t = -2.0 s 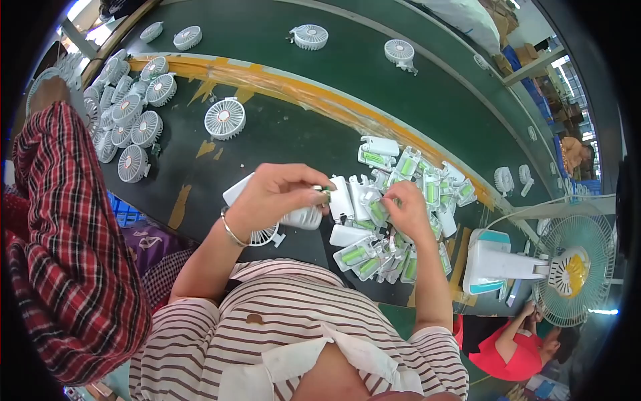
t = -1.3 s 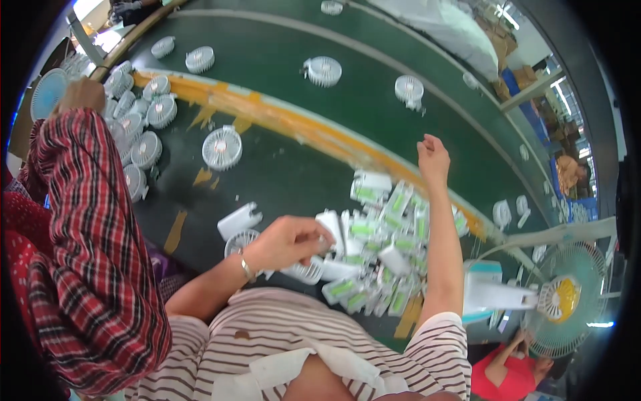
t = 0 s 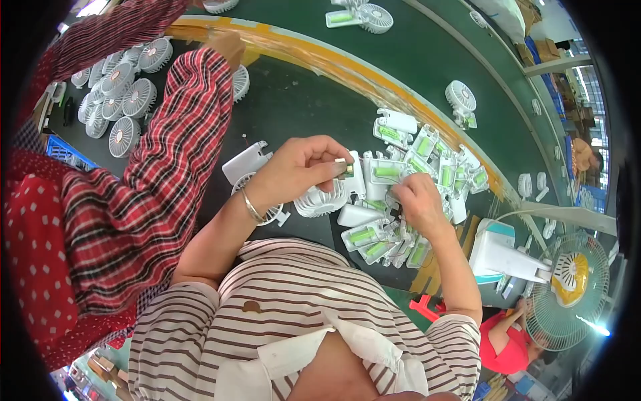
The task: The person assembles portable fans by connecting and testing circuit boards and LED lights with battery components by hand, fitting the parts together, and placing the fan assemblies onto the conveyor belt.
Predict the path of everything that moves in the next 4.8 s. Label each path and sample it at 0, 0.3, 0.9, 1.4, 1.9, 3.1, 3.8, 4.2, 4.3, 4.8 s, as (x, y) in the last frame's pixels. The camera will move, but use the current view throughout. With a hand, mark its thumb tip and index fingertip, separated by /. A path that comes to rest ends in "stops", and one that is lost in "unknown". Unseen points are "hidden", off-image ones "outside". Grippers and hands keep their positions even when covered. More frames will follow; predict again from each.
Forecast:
white fan head with wired circuit board: (320, 199) (317, 205) (324, 209) hidden hidden (327, 218) hidden hidden hidden hidden
white handle shell with green battery: (398, 197) (404, 190) (367, 207) (356, 221) (353, 219) (360, 221) (356, 221) (358, 217) (353, 218) (365, 201)
left hand: (341, 167)/(347, 163) (340, 171)/(349, 164) (340, 180)/(352, 168) (354, 200)/(360, 191) (354, 188)/(354, 185) (349, 200)/(355, 191) (344, 198)/(351, 187) (346, 194)/(351, 184) (348, 194)/(348, 183) (355, 176)/(352, 166)
right hand: (405, 196)/(395, 188) (420, 186)/(423, 183) (368, 189)/(372, 177) (366, 199)/(372, 181) (361, 195)/(365, 181) (369, 209)/(371, 208) (366, 203)/(370, 203) (367, 199)/(367, 189) (364, 200)/(364, 188) (376, 185)/(374, 175)

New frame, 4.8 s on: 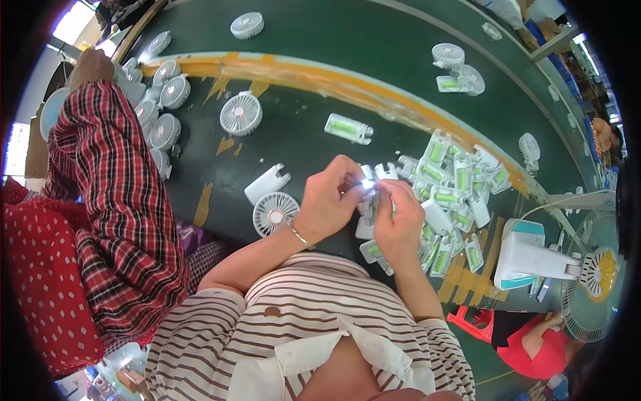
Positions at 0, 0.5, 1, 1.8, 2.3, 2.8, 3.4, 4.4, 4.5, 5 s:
white fan head with wired circuit board: hidden (356, 40) (413, 60) stops
white handle shell with green battery: (368, 206) (394, 52) (437, 73) stops
white fan head with wired circuit board: (448, 54) (448, 54) (448, 54) (504, 109) (395, 155) (337, 185) (296, 200) (295, 196) (291, 198) hidden
white handle shell with green battery: (349, 128) (349, 128) (349, 128) (349, 128) (349, 128) (349, 128) (337, 129) (361, 136) (371, 161) (358, 194)
white fan head with attached battery shell: (471, 80) (471, 80) (499, 93) (467, 83) stops
left hand: (361, 186)/(357, 176) (385, 43)/(389, 36) (393, 93)/(404, 90) (359, 129)/(370, 125) (381, 188)/(396, 164) (328, 168)/(335, 152) (318, 165)/(329, 163) (327, 158)/(329, 152) (329, 161)/(335, 150) (346, 169)/(347, 164)
right hand: (383, 193)/(379, 183) (444, 176)/(438, 172) (456, 82)/(460, 81) (493, 110)/(505, 102) (425, 153)/(410, 155) (409, 177)/(399, 177) (358, 145)/(338, 137) (365, 139)/(367, 137) (374, 142)/(375, 144) (355, 177)/(359, 176)

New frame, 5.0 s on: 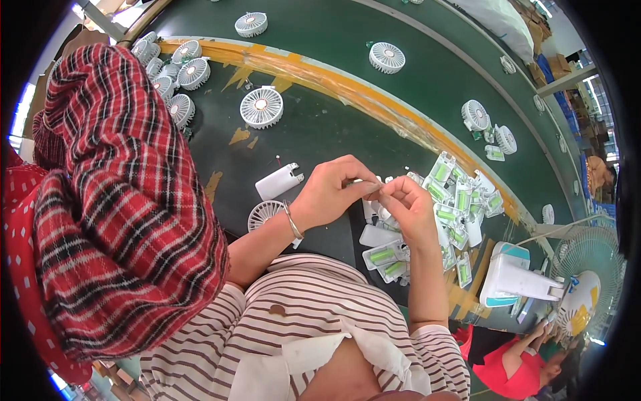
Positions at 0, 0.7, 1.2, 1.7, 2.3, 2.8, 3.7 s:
white handle shell with green battery: (379, 209) (378, 235) (377, 232) (377, 233) (376, 232) (405, 196) (412, 97)
left hand: (374, 186)/(374, 180) (365, 195)/(383, 184) (368, 203)/(375, 192) (365, 207)/(368, 194) (360, 206)/(369, 196) (406, 170)/(413, 161) (426, 85)/(428, 83)
right hand: (379, 193)/(383, 192) (388, 208)/(390, 209) (386, 211)/(388, 212) (385, 212)/(386, 212) (383, 213)/(386, 212) (432, 182)/(429, 169) (462, 187)/(462, 175)

